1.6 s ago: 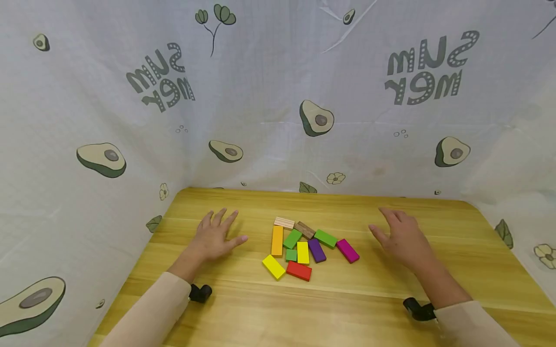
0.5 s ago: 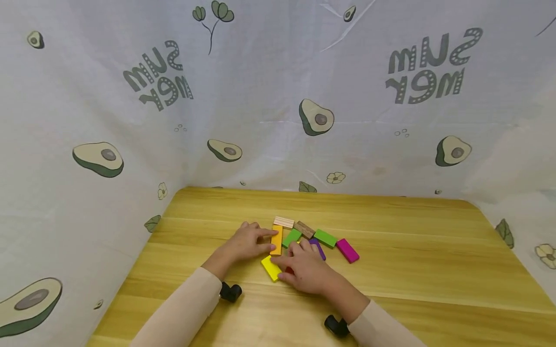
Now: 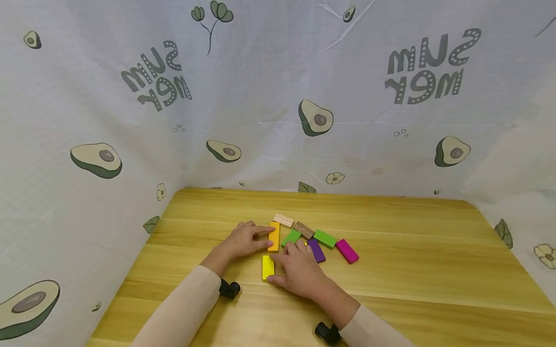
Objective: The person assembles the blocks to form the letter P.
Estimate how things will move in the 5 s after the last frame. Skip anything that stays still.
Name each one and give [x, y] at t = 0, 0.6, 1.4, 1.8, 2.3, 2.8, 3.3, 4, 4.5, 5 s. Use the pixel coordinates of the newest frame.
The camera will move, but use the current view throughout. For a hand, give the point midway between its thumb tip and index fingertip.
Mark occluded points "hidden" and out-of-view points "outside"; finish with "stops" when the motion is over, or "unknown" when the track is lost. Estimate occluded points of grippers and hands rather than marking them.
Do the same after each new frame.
pale striped wooden block: [284, 221] [284, 221] [283, 220] [283, 220] [280, 211] [274, 214] stops
right hand: [278, 271] [281, 263] [298, 224] [293, 221] [289, 212] [285, 212] [286, 212] [286, 212] [287, 211] [301, 242]

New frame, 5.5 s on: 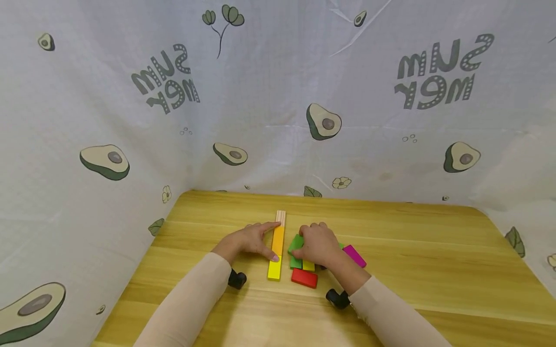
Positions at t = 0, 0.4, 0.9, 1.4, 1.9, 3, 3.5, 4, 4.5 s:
green rectangular block: [296, 243] [295, 241] [295, 232] [283, 202] stops
dark brown wooden block: [308, 232] [308, 232] [308, 232] [308, 232] [308, 232] [308, 232] [311, 234] [305, 230] [280, 257]
right hand: [306, 247] [306, 246] [304, 234] [296, 202] [297, 201] [294, 201] [309, 224] [315, 231] [292, 263]

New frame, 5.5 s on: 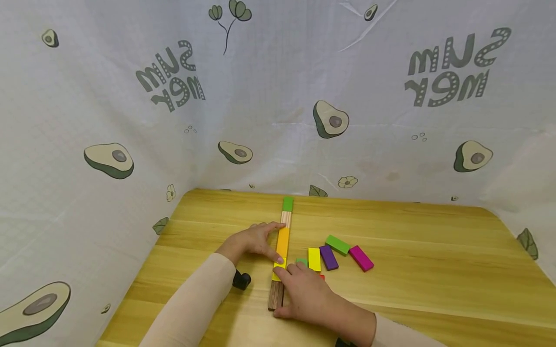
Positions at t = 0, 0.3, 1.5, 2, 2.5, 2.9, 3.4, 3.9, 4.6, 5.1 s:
green rectangular block: [337, 245] [337, 245] [322, 222] [307, 200] [305, 197] stops
right hand: [283, 297] [284, 284] [340, 223] [325, 200] [323, 199] [322, 200] [320, 202] [320, 202] [354, 236] [376, 268]

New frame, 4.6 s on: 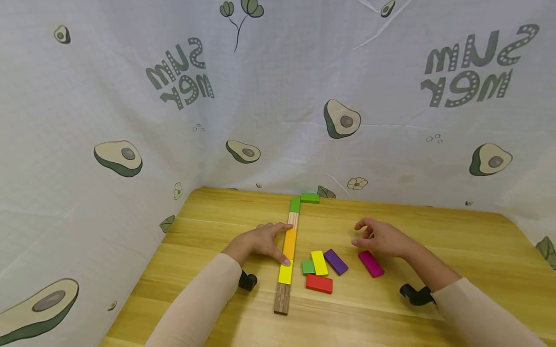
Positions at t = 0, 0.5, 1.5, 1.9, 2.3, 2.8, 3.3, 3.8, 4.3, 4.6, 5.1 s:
magenta block: [371, 264] [371, 262] [334, 202] [331, 200] stops
right hand: [364, 240] [386, 274] [353, 203] [351, 203] [349, 202] [348, 205] [348, 207] [348, 206] [341, 233] [344, 263] [348, 255]

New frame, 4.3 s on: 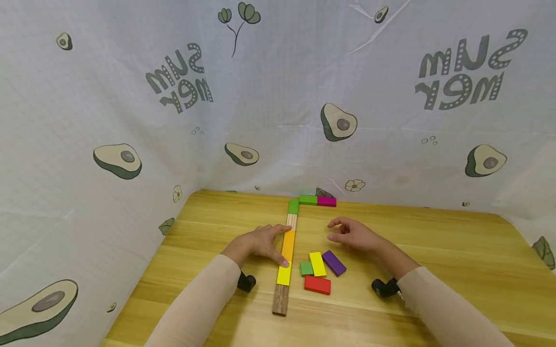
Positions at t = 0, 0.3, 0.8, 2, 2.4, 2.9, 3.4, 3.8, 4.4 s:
purple block: [334, 263] [334, 263] [336, 254] [341, 213] stops
small green square block: [306, 269] [306, 269] [306, 269] [306, 269] [306, 269] [306, 269] [305, 270] [306, 267] [303, 233]
right hand: [339, 235] [342, 264] [346, 256] [351, 215] [350, 214] [328, 235] [317, 273] [319, 271] [315, 238]

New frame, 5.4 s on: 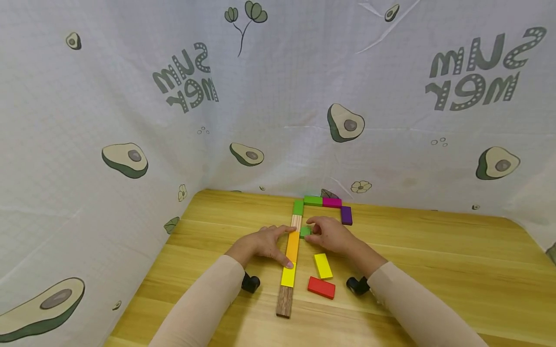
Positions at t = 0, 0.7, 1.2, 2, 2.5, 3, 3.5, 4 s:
yellow rectangular block: [323, 266] [323, 261] [327, 242] [322, 234] stops
red block: [321, 287] [321, 287] [321, 287] [321, 287] [321, 291] [321, 282] [348, 236] [343, 233]
right hand: [316, 234] [338, 270] [346, 250] [337, 238] [338, 289] [335, 286] [362, 244] [356, 239]

